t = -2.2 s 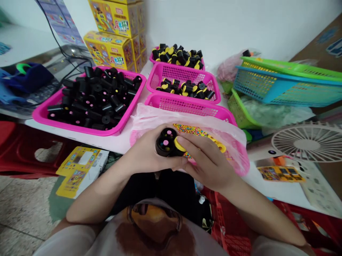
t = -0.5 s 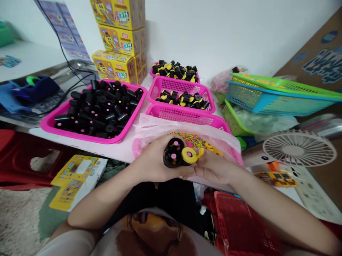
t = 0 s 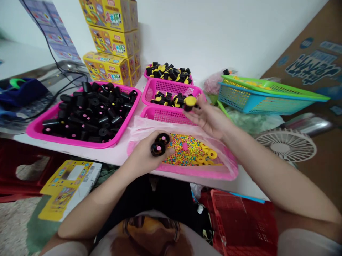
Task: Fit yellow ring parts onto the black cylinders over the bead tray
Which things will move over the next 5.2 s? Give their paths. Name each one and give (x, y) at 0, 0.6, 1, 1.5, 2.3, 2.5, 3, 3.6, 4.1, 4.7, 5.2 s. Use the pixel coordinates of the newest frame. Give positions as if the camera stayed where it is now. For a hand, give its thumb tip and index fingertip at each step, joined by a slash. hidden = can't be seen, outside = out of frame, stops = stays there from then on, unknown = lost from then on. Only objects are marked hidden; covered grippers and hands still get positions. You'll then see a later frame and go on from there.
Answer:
black cylinder: (164, 139) (169, 147) (172, 150) (169, 149) (171, 153) (171, 153) (188, 104) hidden hidden hidden hidden
black cylinder: (158, 149) (159, 153) (163, 152) (158, 150) (158, 155) (158, 156) (151, 146) (163, 148) (173, 157) (171, 169) (175, 175)
yellow ring lid: hidden hidden (176, 145) (172, 146) (174, 150) (173, 150) (193, 98) hidden hidden hidden hidden
yellow ring lid: hidden hidden hidden hidden hidden hidden hidden (201, 160) (180, 152) (173, 159) (176, 171)
left hand: (174, 150)/(171, 141) (176, 155)/(177, 147) (180, 157)/(165, 148) (178, 155)/(165, 148) (178, 161)/(165, 152) (178, 162)/(166, 152) (173, 150)/(165, 147) (172, 155)/(165, 146) (183, 164)/(184, 151) (172, 149)/(176, 147) (173, 164)/(178, 143)
right hand: (193, 100)/(182, 108) (199, 159)/(202, 164) (181, 151)/(174, 147) (171, 157)/(168, 145) (176, 147)/(173, 136) (173, 148)/(166, 145) (191, 101)/(190, 101) (201, 164)/(201, 166) (183, 161)/(177, 158) (171, 172)/(174, 154) (164, 178)/(167, 158)

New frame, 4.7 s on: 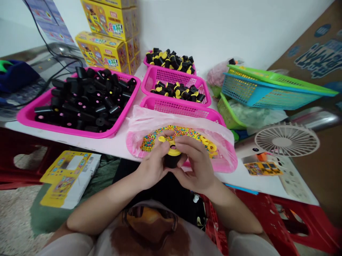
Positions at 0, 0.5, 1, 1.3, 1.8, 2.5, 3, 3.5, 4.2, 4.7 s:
black cylinder: (172, 159) (175, 166) (174, 175) (177, 143) hidden hidden hidden hidden hidden hidden
yellow ring lid: (173, 149) (176, 162) (179, 167) (185, 145) hidden hidden hidden hidden hidden hidden
black cylinder: hidden hidden hidden hidden hidden hidden hidden hidden (183, 141) (193, 142)
black cylinder: hidden hidden hidden hidden hidden hidden hidden (71, 86) (157, 108) (169, 131)
black cylinder: hidden hidden hidden hidden hidden hidden hidden hidden (175, 114) (177, 143)
left hand: (173, 139)/(177, 138) (173, 154)/(179, 134) unknown
right hand: (170, 163)/(175, 144) (164, 168)/(167, 149) (177, 183)/(179, 162) (184, 169)/(186, 161) (192, 163)/(188, 159) (189, 164)/(189, 162) unknown

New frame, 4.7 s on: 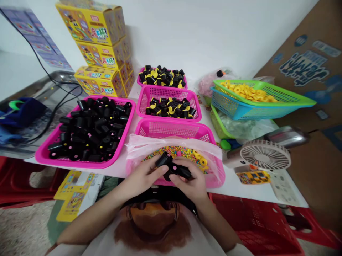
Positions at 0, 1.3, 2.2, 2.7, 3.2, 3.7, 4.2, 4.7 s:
small pink scoop: (178, 154) (178, 154) (179, 155) (179, 156) (176, 157) (172, 160) (167, 162) (156, 151)
black cylinder: (182, 171) (161, 173) (155, 166) (159, 162) (162, 164) (161, 163) (158, 161) (157, 159)
black cylinder: (162, 160) (154, 159) (145, 157) (153, 155) (156, 156) (156, 155) (150, 153) (150, 151)
black cylinder: (169, 171) (150, 173) (143, 171) (149, 166) (153, 167) (152, 166) (146, 164) (147, 163)
left hand: (168, 167)/(172, 158) (159, 185)/(154, 147) (164, 175)/(153, 157) (159, 166)/(158, 153) (160, 168)/(161, 154) (160, 166)/(160, 155) (160, 166)/(155, 153) (159, 163)/(155, 151)
right hand: (169, 175)/(172, 164) (161, 178)/(163, 178) (164, 167)/(161, 168) (180, 157)/(177, 158) (181, 153)/(177, 154) (168, 166)/(161, 170) (168, 165)/(162, 163) (170, 154)/(152, 155)

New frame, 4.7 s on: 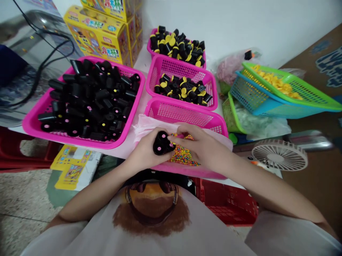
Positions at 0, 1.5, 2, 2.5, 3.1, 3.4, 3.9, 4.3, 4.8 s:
small pink scoop: (171, 138) (170, 136) (174, 138) (176, 143) (178, 149) (162, 138) (169, 138) (179, 150) (179, 150)
yellow ring lid: hidden hidden hidden hidden hidden hidden hidden (207, 159) (205, 151)
left hand: (171, 151)/(169, 137) (171, 154)/(172, 138) (170, 154)/(169, 139) (169, 152)/(167, 138) (170, 150)/(166, 138) (169, 149)/(167, 136) (170, 149)/(168, 136) (170, 149)/(167, 137) (175, 157)/(173, 142)
right hand: (186, 143)/(166, 141) (180, 139)/(165, 134) (190, 144)/(171, 144) (169, 154)/(165, 156) (179, 151)/(172, 147) (176, 143)/(158, 142) (188, 140)/(167, 139) (209, 161)/(204, 162) (207, 151)/(195, 145)

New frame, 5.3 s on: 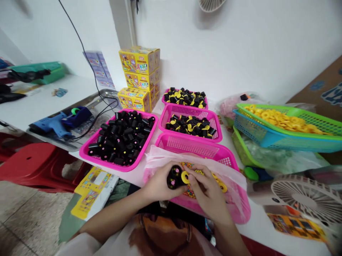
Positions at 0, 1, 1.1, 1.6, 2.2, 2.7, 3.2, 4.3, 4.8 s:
black cylinder: (183, 179) (178, 175) (178, 175) (179, 178) (181, 181) (178, 181) (177, 176) (175, 180) (178, 179)
black cylinder: (176, 171) (171, 167) (171, 168) (170, 170) (173, 173) (171, 171) (169, 168) (170, 170) (171, 167)
black cylinder: (173, 182) (166, 178) (167, 179) (167, 181) (168, 183) (166, 181) (165, 178) (166, 181) (168, 177)
yellow ring lid: (186, 177) (179, 171) (179, 172) (180, 175) (182, 177) (179, 177) (179, 172) (177, 176) (179, 175)
left hand: (186, 186)/(184, 170) (181, 182)/(178, 168) (181, 182)/(178, 168) (182, 185)/(177, 169) (183, 188)/(179, 172) (183, 188)/(179, 171) (180, 184)/(176, 170) (178, 184)/(175, 170) (181, 184)/(175, 169)
right hand: (189, 175)/(181, 166) (180, 188)/(179, 169) (180, 188)/(180, 168) (186, 182)/(177, 171) (189, 182)/(180, 174) (177, 189)/(176, 172) (174, 186)/(176, 169) (171, 189)/(172, 173) (172, 186)/(173, 172)

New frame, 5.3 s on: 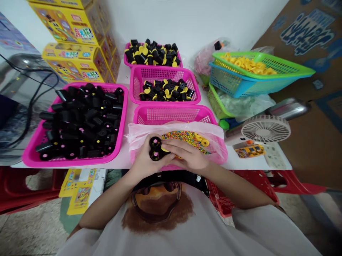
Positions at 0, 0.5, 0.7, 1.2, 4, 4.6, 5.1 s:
black cylinder: (156, 143) (159, 148) (161, 146) (163, 147) hidden (166, 154) (169, 152)
left hand: (171, 153)/(161, 141) (175, 161)/(166, 148) (174, 157)/(166, 143) (170, 152)/(170, 142) (179, 154)/(174, 139) (174, 157)/(159, 140) (175, 158)/(160, 138)
right hand: (170, 158)/(161, 147) (169, 155)/(164, 159) (167, 149)/(168, 156) (189, 123)/(187, 123) (162, 156)/(153, 150) (165, 162)/(158, 150) (167, 159)/(167, 142)

